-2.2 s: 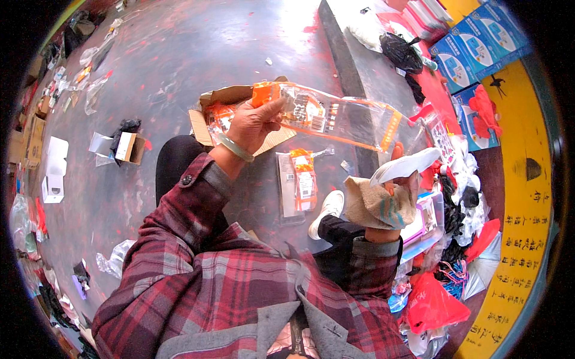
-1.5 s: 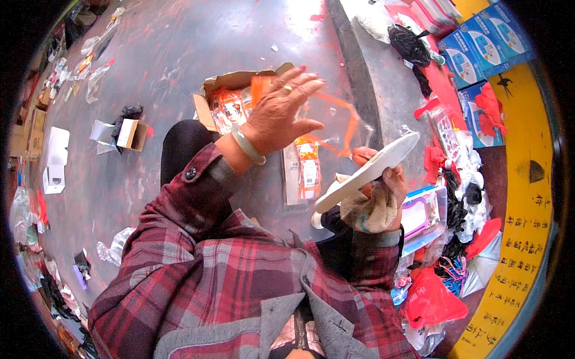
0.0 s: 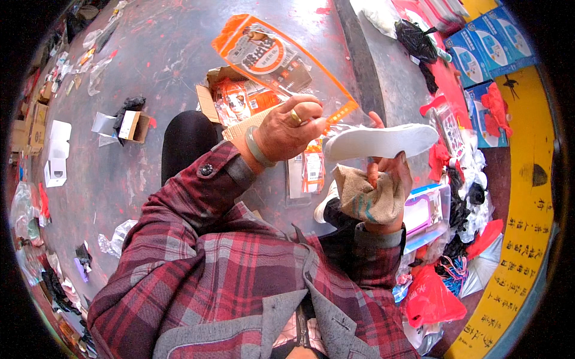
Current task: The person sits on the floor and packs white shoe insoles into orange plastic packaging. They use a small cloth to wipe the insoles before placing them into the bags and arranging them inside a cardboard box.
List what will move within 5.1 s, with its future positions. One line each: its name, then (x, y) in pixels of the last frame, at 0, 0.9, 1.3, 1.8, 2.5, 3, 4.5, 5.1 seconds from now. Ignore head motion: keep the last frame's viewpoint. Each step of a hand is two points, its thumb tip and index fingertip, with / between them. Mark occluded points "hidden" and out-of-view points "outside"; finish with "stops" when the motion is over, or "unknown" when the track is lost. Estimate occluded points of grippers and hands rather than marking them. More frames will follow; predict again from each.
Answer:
clear and orange plastic bag: (287, 72) (317, 86) (310, 75) (330, 162) (306, 149) (333, 132) (315, 140) (310, 150)
white shoe insoles: (381, 142) (364, 166) (366, 160) (341, 177) (323, 175) (408, 127) (370, 147) (367, 138)
small beige cloth: (368, 195) (359, 204) (361, 199) (352, 210) (336, 212) (379, 178) (357, 186) (360, 186)
left hand: (313, 130)/(323, 125) (333, 135)/(329, 120) (328, 125)/(321, 111) (322, 162)/(334, 150) (328, 123)/(324, 122) stops
right hand: (405, 150)/(379, 128) (387, 167)/(363, 146) (389, 161)/(368, 145) (356, 184)/(349, 176) (339, 183)/(329, 171) (419, 146)/(405, 142) (373, 157)/(371, 149) (379, 148)/(373, 145)

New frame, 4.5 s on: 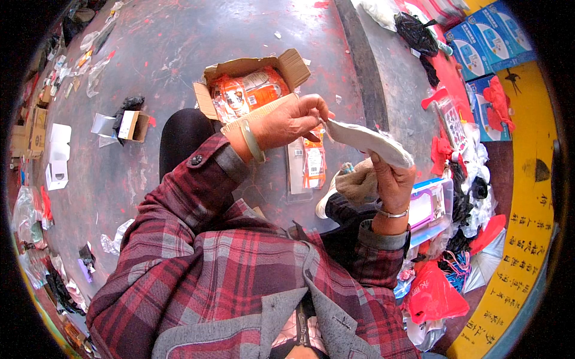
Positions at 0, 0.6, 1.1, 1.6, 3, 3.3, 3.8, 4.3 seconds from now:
clear and orange plastic bag: (314, 135) (309, 145) (308, 147) (316, 148) (312, 151) (313, 138) (314, 137) (320, 141)
white shoe insoles: (370, 142) (367, 132) (363, 124) (366, 121) (382, 130) (377, 133) (384, 133) (365, 139)
small beige cloth: (357, 182) (360, 182) (352, 177) (346, 170) (348, 170) (339, 170) (341, 168) (316, 166)
left hand: (321, 121)/(326, 119) (323, 120)/(325, 120) (326, 117)/(326, 110) (331, 127)/(329, 117) (325, 120)/(321, 121) (323, 112)/(318, 117) (326, 117)/(321, 107) (321, 98)/(327, 118)
right hand: (373, 152)/(371, 144) (380, 143)/(373, 139) (375, 135)/(370, 132) (377, 131)/(370, 120) (368, 128)/(370, 122) (359, 131)/(364, 123) (367, 128)/(371, 120) (345, 132)/(349, 126)

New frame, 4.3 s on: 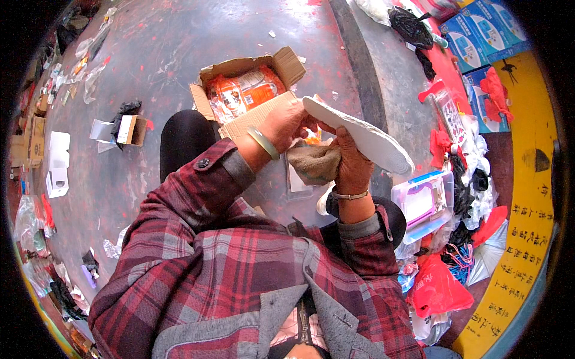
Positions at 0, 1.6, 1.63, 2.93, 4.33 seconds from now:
clear and orange plastic bag: (316, 137) (288, 153) (288, 155) (292, 162) (298, 144)
white shoe insoles: (361, 134) (355, 121) (353, 119) (305, 155) (300, 138)
small beige cloth: (314, 162) (343, 175) (349, 175) (347, 169) (329, 191)
left hand: (316, 95)/(323, 114) (316, 137)/(321, 130) (315, 137)/(320, 132) (326, 124)/(330, 130) (305, 82)/(308, 80)
right hand: (341, 127)/(345, 121) (353, 129)/(352, 122) (359, 128)/(357, 122) (348, 135)/(349, 129) (309, 158)/(298, 156)

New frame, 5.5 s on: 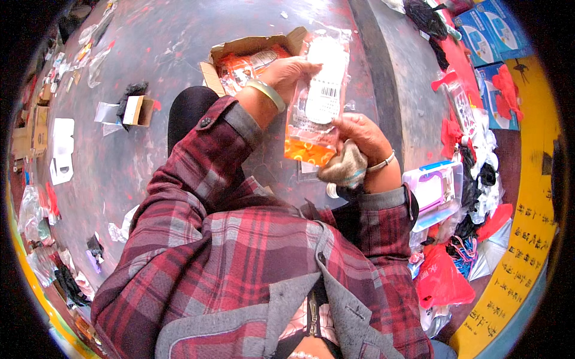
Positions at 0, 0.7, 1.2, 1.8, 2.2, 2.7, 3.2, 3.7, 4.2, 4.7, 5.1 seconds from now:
clear and orange plastic bag: (319, 97) (316, 70) (341, 120) (346, 109) (338, 118) (338, 111) (343, 109) (342, 110) (342, 100) (340, 113) (341, 116)
white shoe insoles: (324, 83) (318, 59) (348, 117) (345, 113) (336, 123) (338, 116) (345, 113) (342, 112) (330, 104) (339, 118) (340, 121)
small beige cloth: (343, 167) (360, 164) (377, 146) (372, 145) (371, 151) (363, 142) (358, 139) (357, 141) (370, 150) (363, 147) (363, 149)
left hand: (319, 62)/(328, 63) (313, 51)/(323, 47) (353, 107)/(361, 108) (338, 94)/(344, 93) (337, 87)/(349, 88) (346, 94)/(353, 64) (345, 96)/(347, 82) (345, 87)/(347, 77) (339, 84)/(344, 81) (341, 86)/(352, 72) (341, 89)/(349, 79)
right hand: (333, 123)/(322, 123) (355, 123)/(349, 117) (389, 106)/(383, 108) (386, 110)/(382, 100) (387, 119)/(383, 107) (375, 118)/(368, 102) (371, 113)/(362, 95) (367, 111)/(364, 95) (377, 106)/(381, 86) (371, 106)/(366, 109) (371, 107)/(366, 113)

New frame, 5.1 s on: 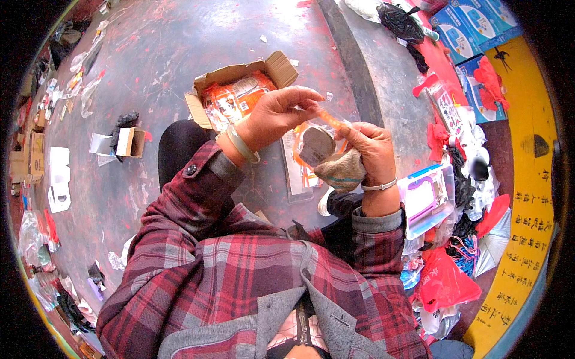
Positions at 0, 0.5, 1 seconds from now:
left hand: (314, 114)/(321, 103) (313, 112)/(321, 108) (306, 106)/(309, 107)

